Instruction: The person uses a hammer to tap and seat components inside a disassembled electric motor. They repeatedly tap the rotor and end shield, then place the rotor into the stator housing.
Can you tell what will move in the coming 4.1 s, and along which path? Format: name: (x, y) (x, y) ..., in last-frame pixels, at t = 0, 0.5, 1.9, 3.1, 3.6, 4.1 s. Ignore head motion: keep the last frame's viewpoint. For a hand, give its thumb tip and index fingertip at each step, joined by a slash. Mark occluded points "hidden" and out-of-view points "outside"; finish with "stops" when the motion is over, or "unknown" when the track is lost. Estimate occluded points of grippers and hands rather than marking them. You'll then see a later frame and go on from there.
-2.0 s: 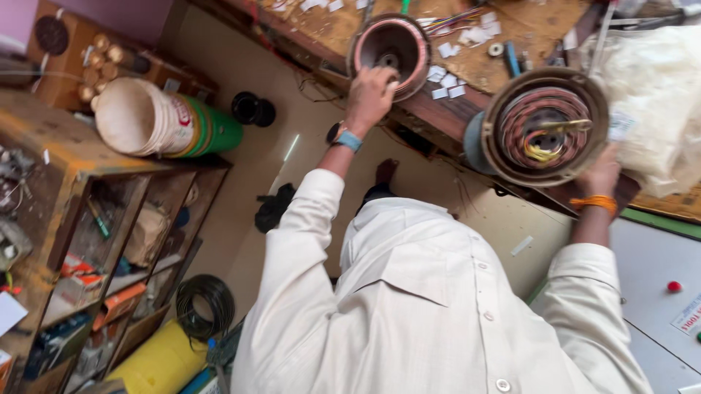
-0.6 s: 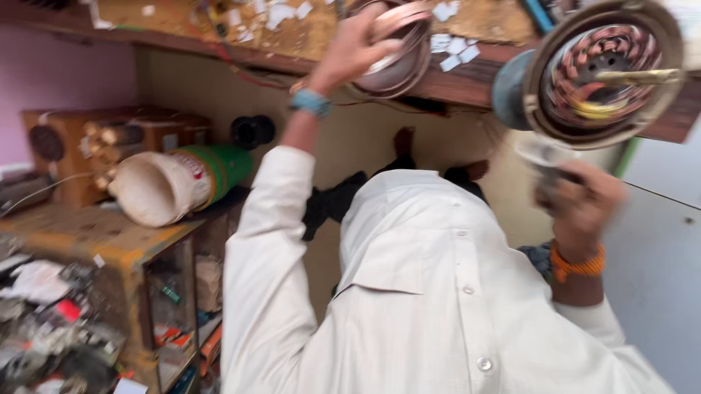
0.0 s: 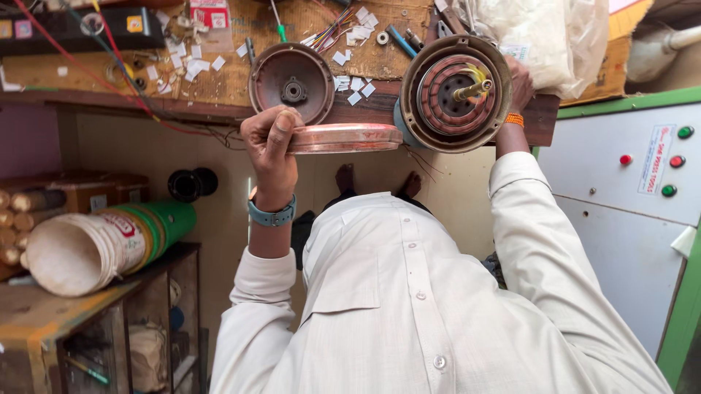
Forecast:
copper-wound stator with brass shaft: (457, 92) (452, 94) (465, 103) stops
pinkish metal rotor ring: (342, 138) (358, 184) (463, 99) (467, 103) stops
dark metal pipe with flared end: (482, 31) (488, 60) stops
left hand: (282, 119)/(294, 136) (287, 180)/(307, 191) (434, 83)/(427, 61) (406, 105)/(399, 84) (373, 116)/(374, 85) (394, 80)/(386, 66)
right hand: (502, 37)/(506, 35) (452, 92)/(457, 75) (499, 107)/(513, 79) (513, 160)/(505, 153) (584, 338)/(573, 336) unknown

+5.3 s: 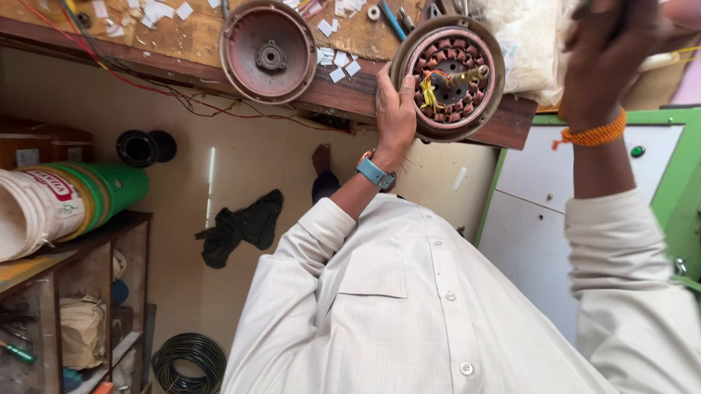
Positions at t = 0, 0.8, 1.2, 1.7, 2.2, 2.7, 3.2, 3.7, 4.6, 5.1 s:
copper-wound stator with brass shaft: (450, 80) (450, 80) (450, 80) (447, 77) (438, 69) (441, 75) (447, 90) (443, 86) (501, 55) (404, 119)
blue-headed hammer with wooden handle: (619, 16) (494, 145) (542, 116) (550, 127) (532, 202) (515, 191) (593, 128) (526, 142) (574, 166) (518, 176)
left hand: (409, 75)/(394, 60) (394, 81)/(380, 64) (381, 80)/(368, 66) (443, 79)/(453, 43) (434, 74)/(433, 54) (445, 75)/(453, 58) (454, 56)/(438, 96) (477, 69)/(452, 95) (446, 12)/(444, 34) (264, 76)/(310, 118)
right hand: (585, 17)/(577, 19) (474, 150)/(482, 137) (516, 117)/(523, 120) (533, 125)/(528, 136) (524, 191)/(517, 194) (506, 180)/(501, 184) (559, 124)/(570, 112) (510, 148)/(524, 137) (558, 174)/(556, 180) (508, 165)/(507, 172)

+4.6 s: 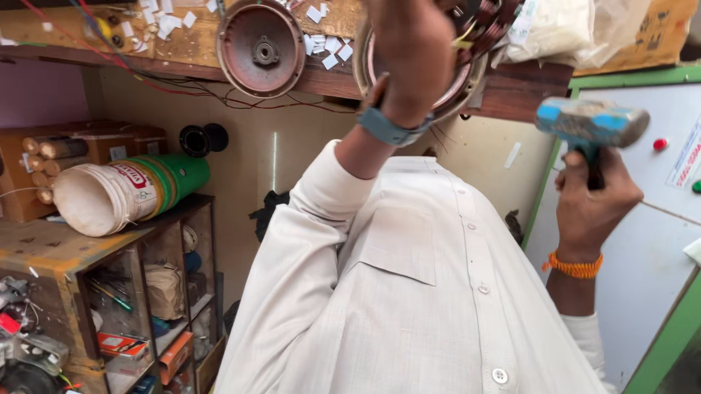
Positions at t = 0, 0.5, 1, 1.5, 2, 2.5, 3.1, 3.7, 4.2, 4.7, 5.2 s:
copper-wound stator with brass shaft: (473, 20) (358, 106) (365, 114) (371, 117) (360, 127) (355, 131) (365, 133) (421, 166) (383, 138) (378, 142) (374, 143)
blue-headed hammer with wooden handle: (589, 142) (554, 152) (522, 73) (518, 106) stops
left hand: outside/(412, 5) (218, 79)/(263, 114) (239, 91)/(278, 125) (248, 83)/(282, 123) (241, 93)/(273, 134) (227, 90)/(266, 134) (231, 87)/(270, 134) (285, 98)/(321, 157) (262, 91)/(294, 135) (257, 93)/(291, 137) (256, 93)/(287, 138)
right hand: (571, 152)/(574, 159) (543, 139)/(542, 147) (508, 65)/(527, 72) (402, 137)/(405, 110) (375, 129)/(375, 124) (411, 130)/(400, 140) (466, 143)/(456, 146) (489, 167)/(462, 104) (422, 148)/(416, 133) (388, 156)/(395, 134) (389, 138)/(390, 155)

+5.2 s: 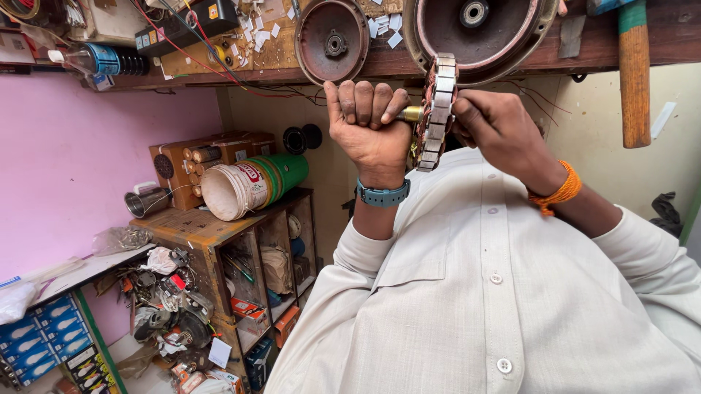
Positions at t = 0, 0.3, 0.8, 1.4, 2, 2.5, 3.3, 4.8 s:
copper-wound stator with brass shaft: (435, 113) (430, 110) (444, 113) (473, 134) (315, 114) (340, 199) (306, 115) (446, 36)
blue-grey metal wedge chisel: hidden hidden hidden hidden hidden outside outside (530, 92)
left hand: (322, 80)/(350, 117) (316, 81)/(345, 118) (332, 74)/(357, 113) (470, 153)/(471, 68) (296, 100)/(293, 66) (321, 204)/(319, 181) (295, 116)/(292, 97) (421, 22)/outside
right hand: (451, 106)/(456, 124) (464, 102)/(457, 125) (478, 140)/(470, 37) (510, 113)/(470, 97) outside outside outside (489, 71)/(531, 38)

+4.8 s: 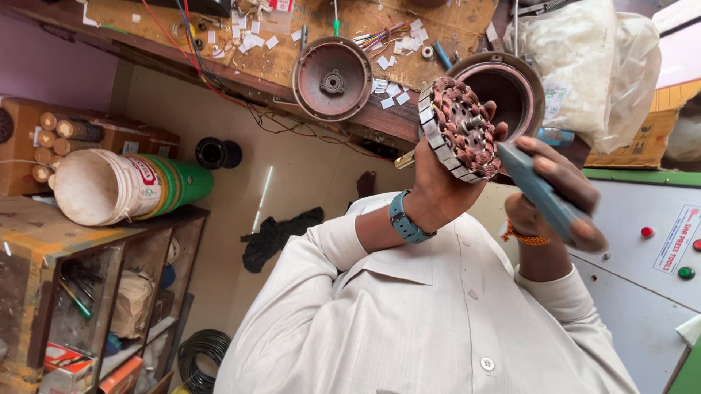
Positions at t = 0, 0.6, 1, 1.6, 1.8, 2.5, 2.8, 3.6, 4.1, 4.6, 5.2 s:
copper-wound stator with brass shaft: (460, 129) (453, 138) (455, 141) (454, 136) (425, 144) (430, 161) (436, 165) (440, 167) (466, 187) (469, 187) (477, 139)
blue-grey metal wedge chisel: (544, 195) (522, 210) (505, 174) (604, 157) (566, 183) (545, 200) (553, 224) (512, 212) (578, 234) (574, 243) (652, 183)
left hand: (443, 111)/(471, 94) (427, 115)/(446, 83) (423, 125)/(436, 87) (438, 105)/(478, 98) (426, 104)/(468, 97) (427, 132)/(469, 122) (436, 145)/(485, 132) (453, 180)/(498, 153) (465, 198)/(499, 137) (482, 208)/(512, 164) (458, 107)/(505, 110)
right hand: (515, 170)/(555, 160) (520, 198)/(557, 175) (500, 206)/(541, 182) (616, 187)/(608, 161) (592, 188)/(579, 153) (486, 206)/(556, 170) (519, 213)/(564, 196) (479, 215)/(535, 193) (554, 231)/(581, 210) (544, 224)/(584, 204) (675, 194)/(646, 176)

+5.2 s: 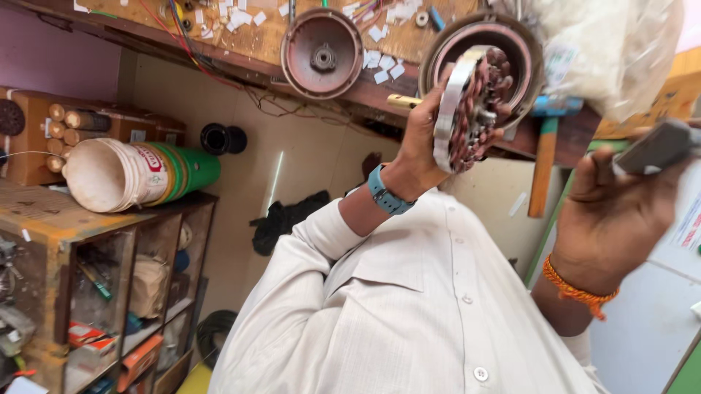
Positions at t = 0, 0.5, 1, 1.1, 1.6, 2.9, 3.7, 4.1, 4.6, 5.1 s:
copper-wound stator with brass shaft: (471, 109) (472, 93) (488, 136) (490, 132) (494, 123) (483, 155) (490, 189) (499, 162) (484, 133) (486, 133)
blue-grey metal wedge chisel: (657, 148) (600, 99) (601, 113) (591, 116) (597, 148) (615, 247) (616, 221) (580, 184) (597, 223) (568, 174)
left hand: (448, 75)/(500, 77) (449, 77)/(491, 68) (484, 86)/(516, 87) (479, 80)/(517, 89) (470, 85)/(504, 104) (457, 129)/(504, 92) (468, 184)/(520, 131) (470, 134)/(510, 97) (459, 99)/(508, 119) (464, 106)/(500, 127)
right hand: (682, 159)/(651, 141) (632, 102)/(635, 68) (643, 121)/(612, 96) (636, 125)/(614, 100) (569, 183)/(665, 150) (547, 216)/(682, 219) (546, 206)/(647, 173) (539, 197)/(651, 189) (563, 213)/(661, 240) (538, 180)/(609, 177)

